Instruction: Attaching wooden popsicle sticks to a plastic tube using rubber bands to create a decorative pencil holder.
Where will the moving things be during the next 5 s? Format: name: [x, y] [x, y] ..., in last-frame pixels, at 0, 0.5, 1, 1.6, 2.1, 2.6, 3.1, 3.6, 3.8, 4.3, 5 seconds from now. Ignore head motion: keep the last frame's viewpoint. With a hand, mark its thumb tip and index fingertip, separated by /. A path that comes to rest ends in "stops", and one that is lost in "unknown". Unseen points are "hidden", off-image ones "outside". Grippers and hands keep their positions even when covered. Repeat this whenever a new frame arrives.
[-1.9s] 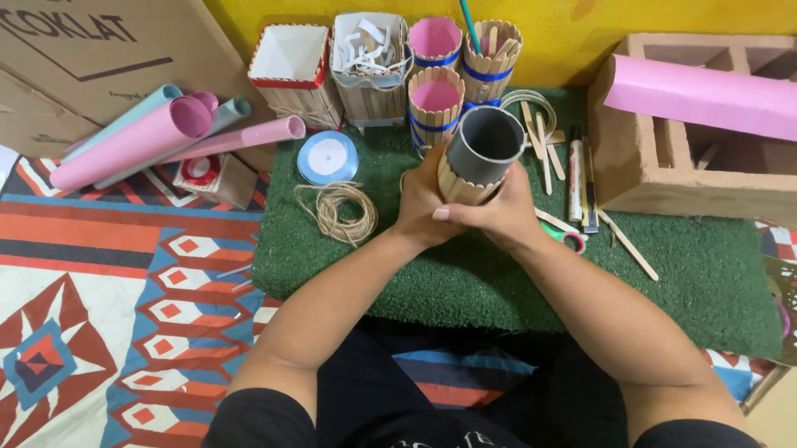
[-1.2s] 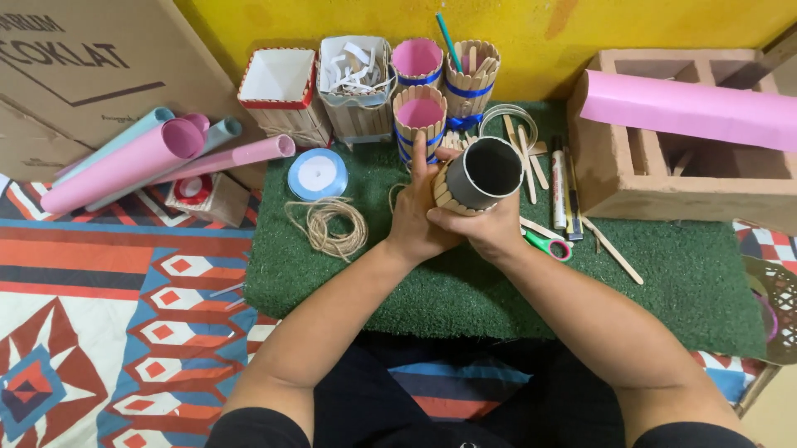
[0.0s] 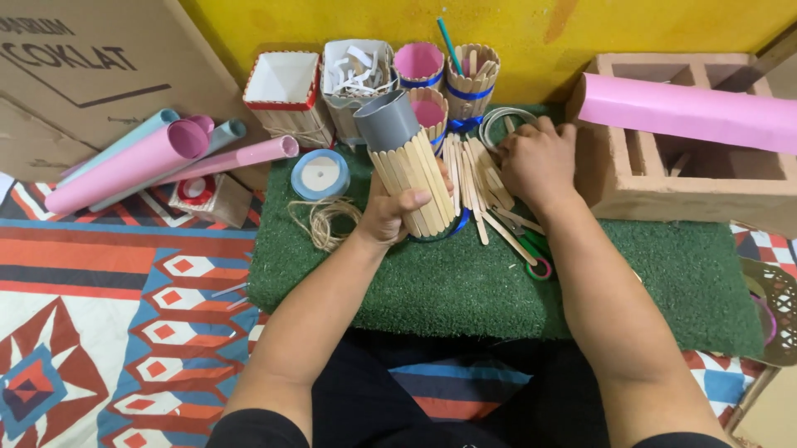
gray plastic tube covered with popsicle sticks: [406, 169] [411, 165] [414, 168] [418, 174] [425, 175] [420, 175] [431, 174] [436, 170] stops
thin roll of white tape: [506, 131] [520, 113] [493, 125] [477, 171] [486, 184] [482, 184] [499, 164] [491, 181] [496, 169] stops
left hand: [430, 196]/[436, 162] [434, 197]/[444, 163] [436, 203]/[448, 168] [441, 212]/[444, 168] [446, 218]/[447, 179] [440, 214]/[447, 173] [463, 210]/[446, 178] [472, 205]/[444, 175] stops
right hand: [501, 151]/[506, 150] [545, 113]/[535, 116] [502, 157]/[504, 123] [489, 189]/[488, 178] [488, 194]/[473, 175] [494, 194]/[487, 141] [495, 182]/[493, 172] [487, 188]/[474, 188] [491, 186]/[478, 187] [484, 181]/[484, 182] [473, 178]/[490, 176]

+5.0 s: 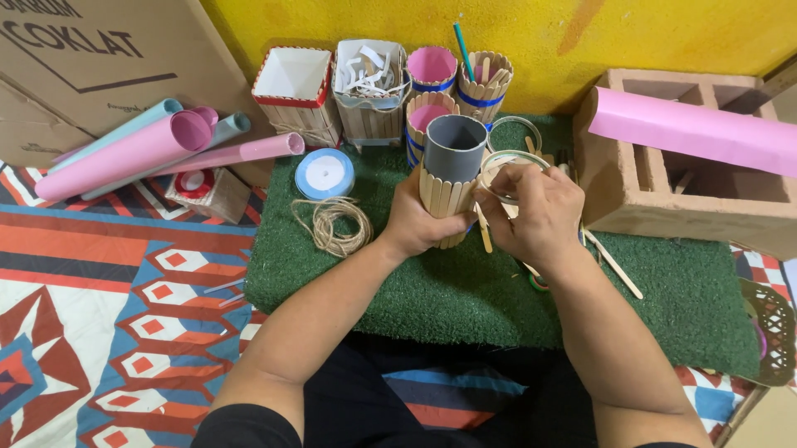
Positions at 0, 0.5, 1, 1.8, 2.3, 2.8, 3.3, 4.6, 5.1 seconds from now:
gray plastic tube covered with popsicle sticks: [450, 178] [453, 183] [451, 183] [448, 183] [450, 189] [450, 190] [449, 200] [458, 226] [468, 232]
thin roll of white tape: [514, 175] [515, 180] [512, 187] [508, 189] [511, 187] [511, 185] [510, 181] [491, 176] [476, 176]
left hand: [480, 216]/[454, 184] [477, 231]/[461, 188] [476, 230]/[459, 197] [477, 227]/[456, 194] [472, 236]/[459, 203] [473, 238]/[463, 199] [468, 252]/[468, 200] [454, 286]/[476, 246] [457, 296]/[471, 261]
right hand: [483, 184]/[501, 183] [479, 196]/[507, 179] [488, 189]/[498, 170] [486, 191]/[500, 187] [478, 194]/[498, 178] [476, 196]/[497, 175] [493, 195]/[504, 182] [483, 211]/[494, 194] [489, 219]/[491, 211]

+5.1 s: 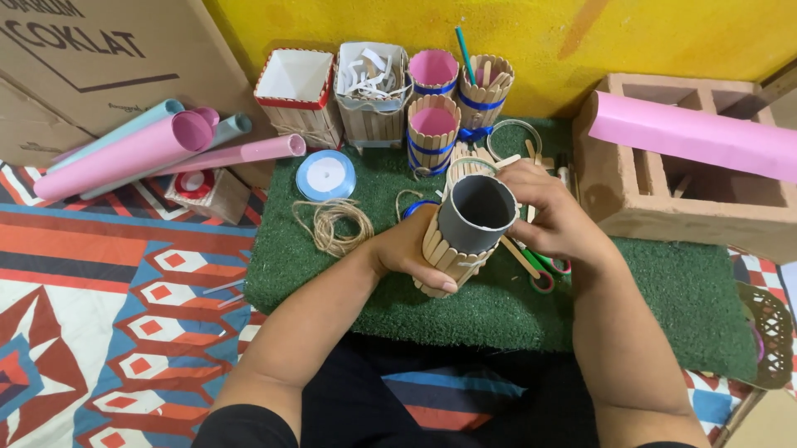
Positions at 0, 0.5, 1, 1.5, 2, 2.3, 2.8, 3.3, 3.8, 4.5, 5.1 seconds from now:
gray plastic tube covered with popsicle sticks: [466, 233] [478, 245] [486, 251] [496, 258] [492, 244] [481, 214] [482, 183] [471, 178] [470, 174] [466, 174] [463, 172]
thin roll of white tape: [473, 178] [454, 186] [453, 192] [452, 204] [513, 222] [520, 226] [492, 245] [477, 257] [474, 257] [483, 252] [497, 249]
left hand: [455, 297]/[469, 262] [463, 306]/[482, 261] [464, 308]/[490, 258] [471, 292]/[480, 243] [458, 229]/[465, 214] [457, 200]/[461, 178] [465, 183]/[466, 150] [461, 190]/[445, 149] [449, 179]/[454, 142] [482, 211]/[443, 139] [476, 205]/[442, 146]
right hand: [486, 220]/[489, 213] [476, 220]/[476, 212] [483, 220]/[477, 218] [491, 218]/[485, 217] [480, 218]/[487, 186] [483, 200]/[478, 198] [491, 201]/[474, 204] [479, 213]/[459, 214] [472, 215]/[453, 213] [474, 215]/[450, 217] [486, 219]/[459, 216]

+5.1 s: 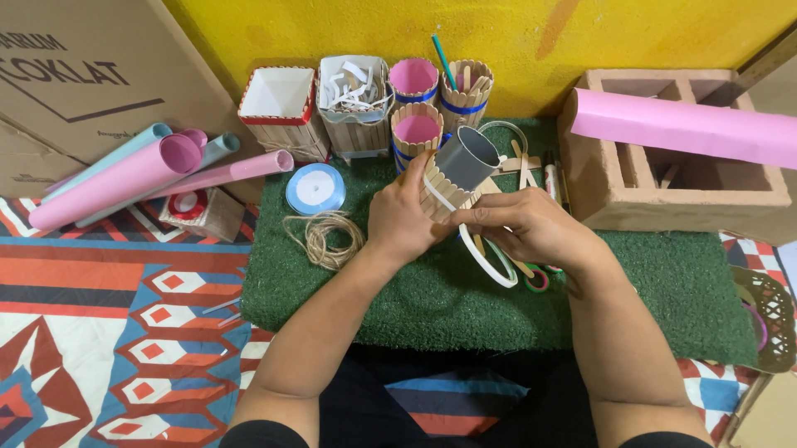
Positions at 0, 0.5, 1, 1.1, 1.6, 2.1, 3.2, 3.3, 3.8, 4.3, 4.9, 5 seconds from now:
gray plastic tube covered with popsicle sticks: [452, 178] [451, 179] [454, 184] [454, 184] [452, 189] [449, 193] [449, 195] [449, 196] [451, 198] [444, 192] [438, 183] [434, 179]
thin roll of white tape: [488, 253] [493, 248] [500, 253] [500, 252] [508, 248] [519, 251] [523, 249] [522, 248] [510, 242] [478, 202] [476, 174] [479, 173]
left hand: [466, 210]/[430, 154] [466, 216]/[440, 158] [471, 219]/[445, 163] [474, 219]/[446, 167] [469, 232]/[453, 178] [462, 244]/[452, 194] [461, 250]/[453, 200] [461, 251]/[453, 202] [464, 253]/[458, 202] [468, 242]/[456, 187] [466, 228]/[445, 174] [464, 220]/[439, 168]
right hand: [476, 223]/[449, 222] [482, 221]/[451, 213] [489, 229]/[457, 223] [492, 228]/[461, 221] [496, 220]/[460, 224] [502, 228]/[476, 232] [503, 225]/[483, 226] [502, 222]/[483, 226] [492, 214]/[478, 221] [469, 218]/[479, 209] [473, 192]/[476, 198] [481, 192]/[482, 198]

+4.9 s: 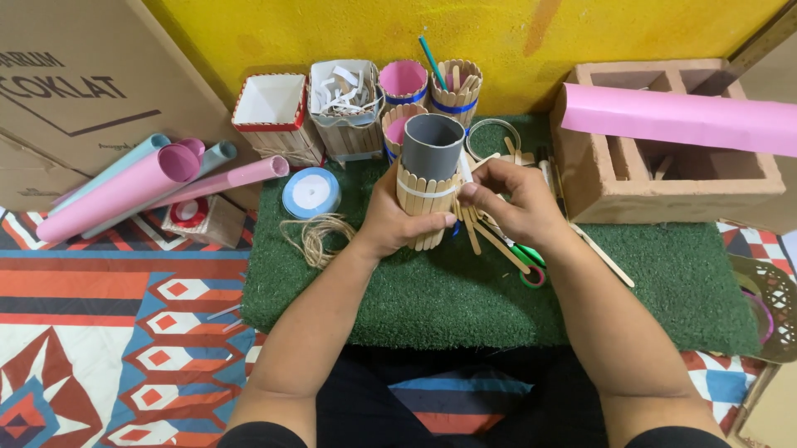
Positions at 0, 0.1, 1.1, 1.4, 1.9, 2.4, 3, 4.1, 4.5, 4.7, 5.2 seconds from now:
gray plastic tube covered with popsicle sticks: [428, 180] [425, 177] [427, 179] [429, 179] [428, 180] [429, 180] [432, 181] [414, 178] [423, 180] [427, 183] [411, 179]
thin roll of white tape: [467, 171] [469, 170] [485, 187] [486, 189] [485, 190] [484, 195] [479, 202] [473, 183] [484, 177] stops
left hand: [458, 225]/[435, 172] [455, 216]/[429, 166] [457, 218]/[429, 166] [456, 219]/[430, 168] [457, 221]/[430, 168] [456, 218]/[430, 166] [458, 219]/[432, 166] [448, 213]/[425, 166] [452, 220]/[436, 172] [454, 223]/[439, 174] [439, 217]/[433, 170]
right hand: [465, 188]/[468, 195] [472, 188]/[474, 194] [461, 184]/[463, 184] [463, 183]/[465, 182] [463, 183]/[466, 178] [463, 187]/[465, 184] [470, 184]/[469, 185] [476, 178]/[478, 171] [463, 183]/[473, 169] [457, 185]/[473, 171] [480, 175]/[478, 166]

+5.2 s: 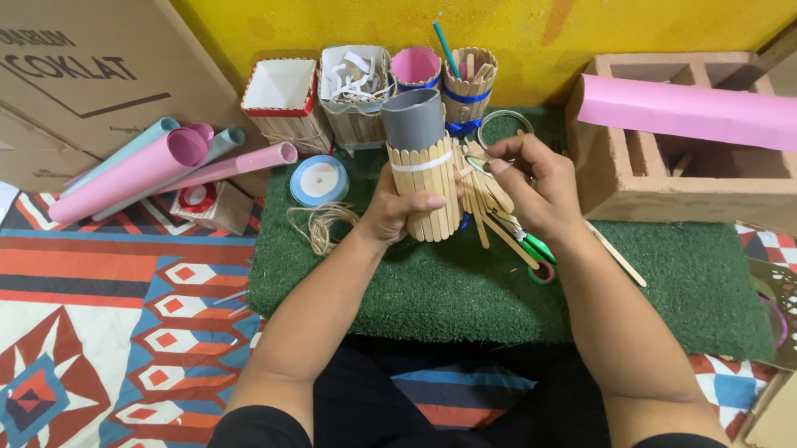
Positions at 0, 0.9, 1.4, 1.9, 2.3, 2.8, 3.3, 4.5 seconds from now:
gray plastic tube covered with popsicle sticks: [422, 167] [407, 158] [408, 158] [408, 159] [410, 160] [412, 161] [418, 168] [396, 158]
thin roll of white tape: [498, 169] [473, 198] [473, 201] [483, 193] [484, 195] [484, 194] [479, 192] [492, 185]
left hand: [450, 206]/[445, 158] [450, 193]/[425, 139] [451, 194]/[423, 141] [453, 196]/[424, 143] [453, 196]/[424, 144] [453, 198]/[425, 147] [453, 207]/[437, 157] [415, 190]/[416, 150]
right hand: [493, 165]/[490, 156] [455, 216]/[449, 218] [459, 218]/[448, 211] [463, 227]/[466, 202] [463, 219]/[470, 199] [456, 212]/[467, 197] [453, 224]/[470, 196] [481, 202]/[497, 217]

